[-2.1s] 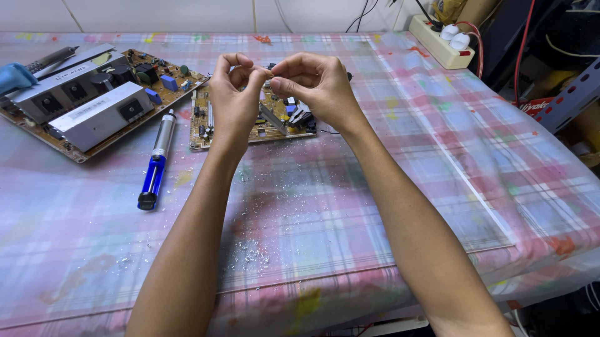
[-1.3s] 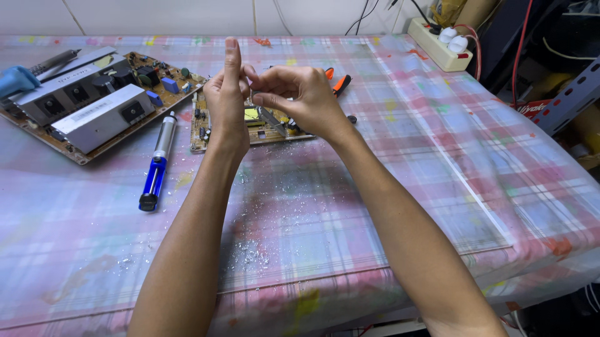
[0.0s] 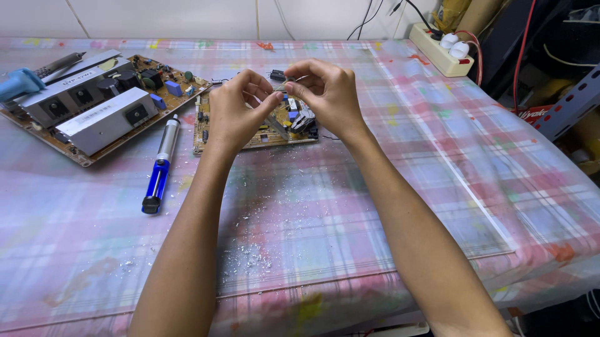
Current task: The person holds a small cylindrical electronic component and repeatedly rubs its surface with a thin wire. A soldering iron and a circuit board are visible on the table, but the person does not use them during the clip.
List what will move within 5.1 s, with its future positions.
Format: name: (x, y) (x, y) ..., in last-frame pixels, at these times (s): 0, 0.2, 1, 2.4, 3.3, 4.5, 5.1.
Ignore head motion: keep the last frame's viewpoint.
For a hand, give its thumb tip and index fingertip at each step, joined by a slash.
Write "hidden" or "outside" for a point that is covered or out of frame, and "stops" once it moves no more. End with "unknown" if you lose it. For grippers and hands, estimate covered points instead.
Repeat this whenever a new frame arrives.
small green cylindrical component: (285, 81) (289, 76) (301, 63) (290, 69) (286, 76) hidden (268, 71)
thin copper wire: (280, 88) (283, 84) (286, 75) (282, 77) hidden hidden hidden
left hand: (282, 95)/(270, 97) (277, 94)/(276, 94) (267, 90)/(272, 89) (279, 83)/(276, 83) (275, 85)/(272, 89) (267, 62)/(267, 66) (260, 56)/(262, 58)
right hand: (283, 88)/(285, 77) (288, 81)/(287, 70) (302, 67)/(297, 57) (285, 79)/(289, 63) (277, 87)/(281, 71) (280, 78)/(286, 53) (277, 75)/(273, 73)

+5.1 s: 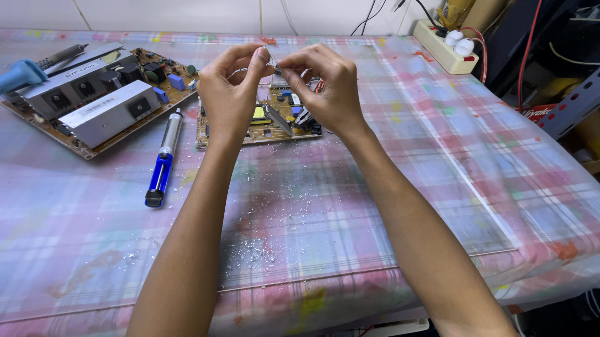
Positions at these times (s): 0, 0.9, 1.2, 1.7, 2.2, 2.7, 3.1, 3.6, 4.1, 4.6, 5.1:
small green cylindrical component: (273, 65) (281, 67) (282, 67) (284, 69) (290, 69) (285, 63) (286, 65) (287, 72) (291, 67) (289, 71) (279, 65)
left hand: (265, 50)/(267, 51) (277, 59)/(279, 58) (276, 61)/(278, 60) (278, 60)/(280, 59) (287, 67)/(287, 78) (287, 68)/(287, 71) (292, 72)/(294, 64) (294, 78)/(286, 72) (296, 72)/(290, 65) (292, 77)/(285, 75) (281, 71)/(277, 67)
right hand: (283, 69)/(279, 67) (279, 76)/(281, 76) (285, 67)/(289, 68) (291, 67)/(291, 67) (296, 59)/(295, 59) (292, 67)/(292, 65) (293, 65)/(295, 64) (291, 68)/(294, 70) (299, 64)/(301, 68) (292, 66)/(290, 75) (286, 73)/(280, 63)

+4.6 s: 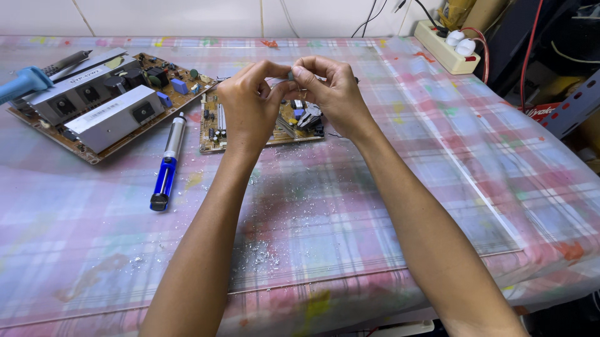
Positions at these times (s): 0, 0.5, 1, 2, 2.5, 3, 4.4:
small green cylindrical component: (291, 75) (281, 69) (289, 75) (291, 77) (291, 80) (304, 72) (303, 68)
left hand: (294, 81)/(287, 78) (283, 75)/(279, 71) (294, 79)/(282, 75) (287, 83)/(287, 82) (287, 86)/(283, 86) (268, 69)/(266, 71) (285, 67)/(296, 79)
right hand: (294, 69)/(292, 79) (287, 77)/(282, 67) (295, 72)/(298, 54) (286, 89)/(287, 72) (285, 88)/(286, 78) (301, 80)/(300, 68) (300, 76)/(301, 63)

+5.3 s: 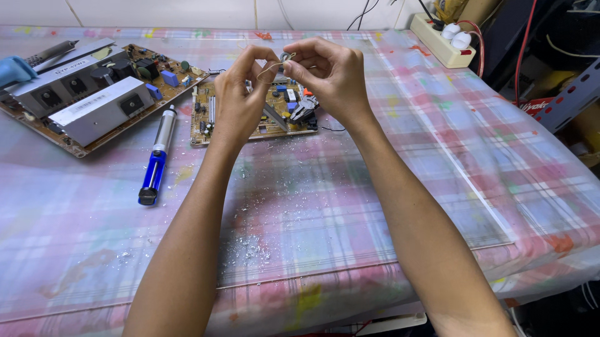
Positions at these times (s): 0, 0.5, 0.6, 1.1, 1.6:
small green cylindrical component: (286, 57) (290, 57) (294, 56) (321, 52) (334, 54)
thin copper wire: (269, 66) (275, 64) (280, 63) (299, 56) hidden
left hand: (278, 65)/(277, 67) (281, 66)/(276, 73) (287, 65)/(280, 72) (268, 37)/(246, 75) (214, 29)/(210, 58)
right hand: (281, 65)/(284, 52) (293, 64)/(290, 56) (297, 63)/(294, 56) (321, 58)/(321, 51) (334, 59)/(333, 53)

